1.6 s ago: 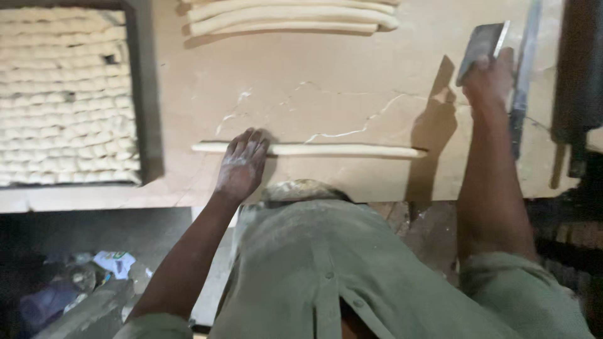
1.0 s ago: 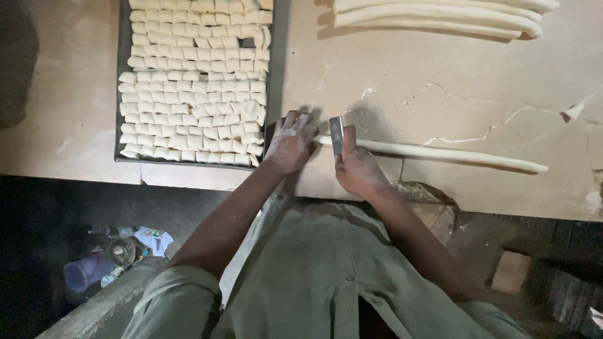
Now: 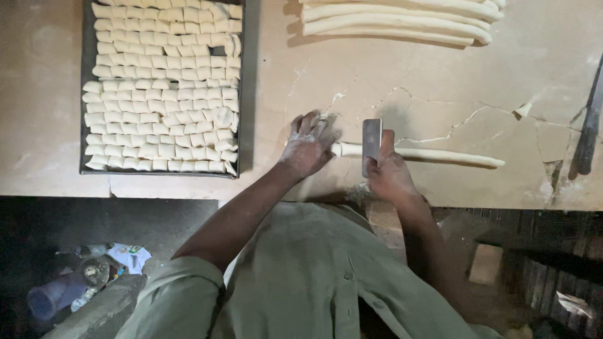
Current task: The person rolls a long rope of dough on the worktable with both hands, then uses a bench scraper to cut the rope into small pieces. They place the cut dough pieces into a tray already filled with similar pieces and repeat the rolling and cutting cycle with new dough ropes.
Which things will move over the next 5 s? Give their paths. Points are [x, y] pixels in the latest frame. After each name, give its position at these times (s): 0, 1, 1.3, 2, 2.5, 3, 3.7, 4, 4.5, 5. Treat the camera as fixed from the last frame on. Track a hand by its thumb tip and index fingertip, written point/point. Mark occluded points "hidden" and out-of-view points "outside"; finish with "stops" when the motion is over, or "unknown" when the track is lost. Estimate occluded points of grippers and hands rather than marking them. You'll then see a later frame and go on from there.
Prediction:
metal bench scraper: [371, 146] [426, 156] [436, 158] [475, 163] [491, 160] [512, 166] stops
long dough rope: [396, 153] [394, 154] [393, 153] [389, 153] [391, 153] [379, 154] [379, 154] [379, 154] [368, 150] [252, 88]
small round dough piece: hidden hidden hidden hidden hidden [493, 148] [505, 65] [469, 83] [415, 110] [415, 110]
left hand: [334, 155]/[341, 131] [388, 162]/[389, 140] [406, 166]/[406, 140] [439, 166]/[436, 148] [462, 167]/[457, 153] [495, 153]/[492, 144] [412, 84]/[416, 64] [327, 89]/[323, 74] [334, 160]/[332, 132] [241, 92]/[240, 70]
right hand: [363, 161]/[370, 135] [414, 168]/[424, 144] [428, 171]/[442, 148] [460, 174]/[472, 156] [477, 173]/[494, 159] [497, 148]/[501, 137] [496, 76]/[505, 56] [481, 80]/[497, 54] [362, 169]/[362, 141] [277, 108]/[277, 89]

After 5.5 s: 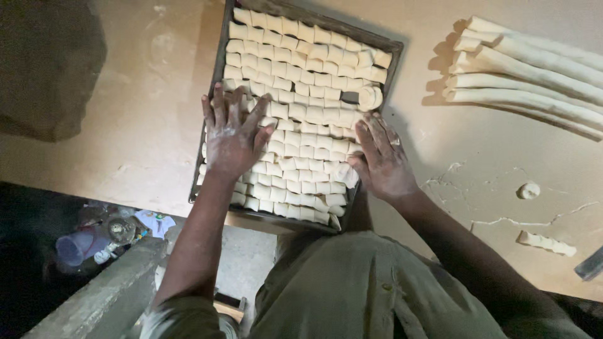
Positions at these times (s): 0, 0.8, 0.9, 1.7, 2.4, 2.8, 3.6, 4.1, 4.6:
long dough rope: [528, 105] [528, 105] [528, 105] [528, 105] [558, 143] [490, 186] [488, 204] [487, 192] [465, 229]
small round dough piece: [529, 190] [529, 190] [529, 190] [403, 149] hidden hidden hidden hidden hidden
left hand: [274, 124]/[269, 92] [533, 265]/[562, 246] [537, 262]/[562, 241] [339, 147]/[343, 114] [503, 120]/[527, 78] [451, 217]/[469, 192] [475, 211]/[488, 179] [448, 167]/[452, 136] [409, 234]/[402, 207]
right hand: [349, 162]/[356, 127] [577, 251]/[595, 241] [565, 252]/[583, 240] [404, 155]/[404, 141] [479, 172]/[504, 148] [498, 240]/[510, 220] [510, 214]/[534, 183] [551, 190]/[574, 167] [523, 275]/[558, 257]

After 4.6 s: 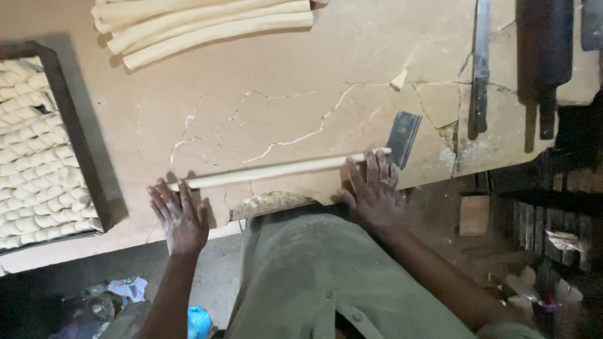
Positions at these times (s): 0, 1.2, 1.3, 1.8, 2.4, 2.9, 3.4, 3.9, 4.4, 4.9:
metal bench scraper: [403, 139] [200, 196] [192, 186] [190, 173] [221, 170] [258, 164] [289, 161] [317, 159] [345, 154] [369, 149]
long dough rope: [281, 169] [258, 167] [256, 168] [248, 169] [251, 170] [260, 167] [268, 164] [270, 162] [265, 163] [263, 163]
left hand: [205, 200]/[180, 178] [177, 192]/[174, 174] [178, 192]/[173, 171] [177, 187]/[172, 166] [205, 184]/[200, 156] [233, 179]/[230, 151] [261, 176]/[258, 153] [291, 172]/[285, 150] [317, 166]/[313, 146] [341, 158]/[337, 141]
right hand: [341, 188]/[352, 155] [206, 208]/[212, 184] [199, 201]/[205, 173] [198, 186]/[201, 159] [229, 179]/[229, 151] [259, 174]/[259, 147] [290, 172]/[290, 145] [310, 172]/[316, 148] [341, 163]/[349, 143] [365, 157]/[376, 140]

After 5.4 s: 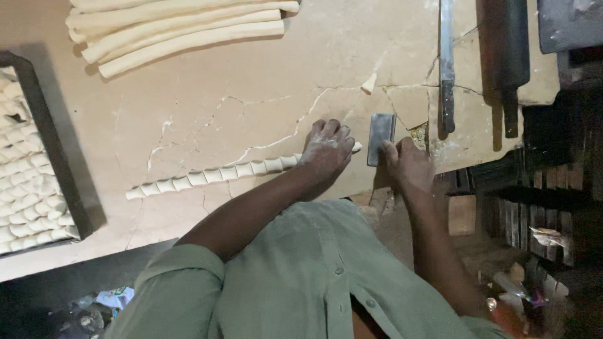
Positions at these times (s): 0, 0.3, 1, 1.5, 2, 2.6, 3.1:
metal bench scraper: [381, 139] [380, 137] [380, 129] [357, 127] [366, 120] [378, 109] [378, 109]
cone-shaped dough scrap: [368, 85] [368, 85] [341, 119] [348, 124] [357, 123] hidden hidden
small dough end piece: [355, 147] [386, 113] [368, 60] [368, 60] [368, 60] [301, 61] hidden
left hand: [353, 158]/[350, 143] [384, 118]/[371, 100] [340, 130]/[339, 115] [355, 128]/[352, 123] [299, 68]/[298, 60] [299, 68]/[300, 63] [191, 100]/[191, 90]
right hand: [385, 148]/[397, 150] [387, 113]/[391, 102] [379, 120]/[414, 114] [354, 135]/[367, 117] [383, 72]/[397, 80] [305, 57]/[293, 39] [287, 80]/[284, 47]

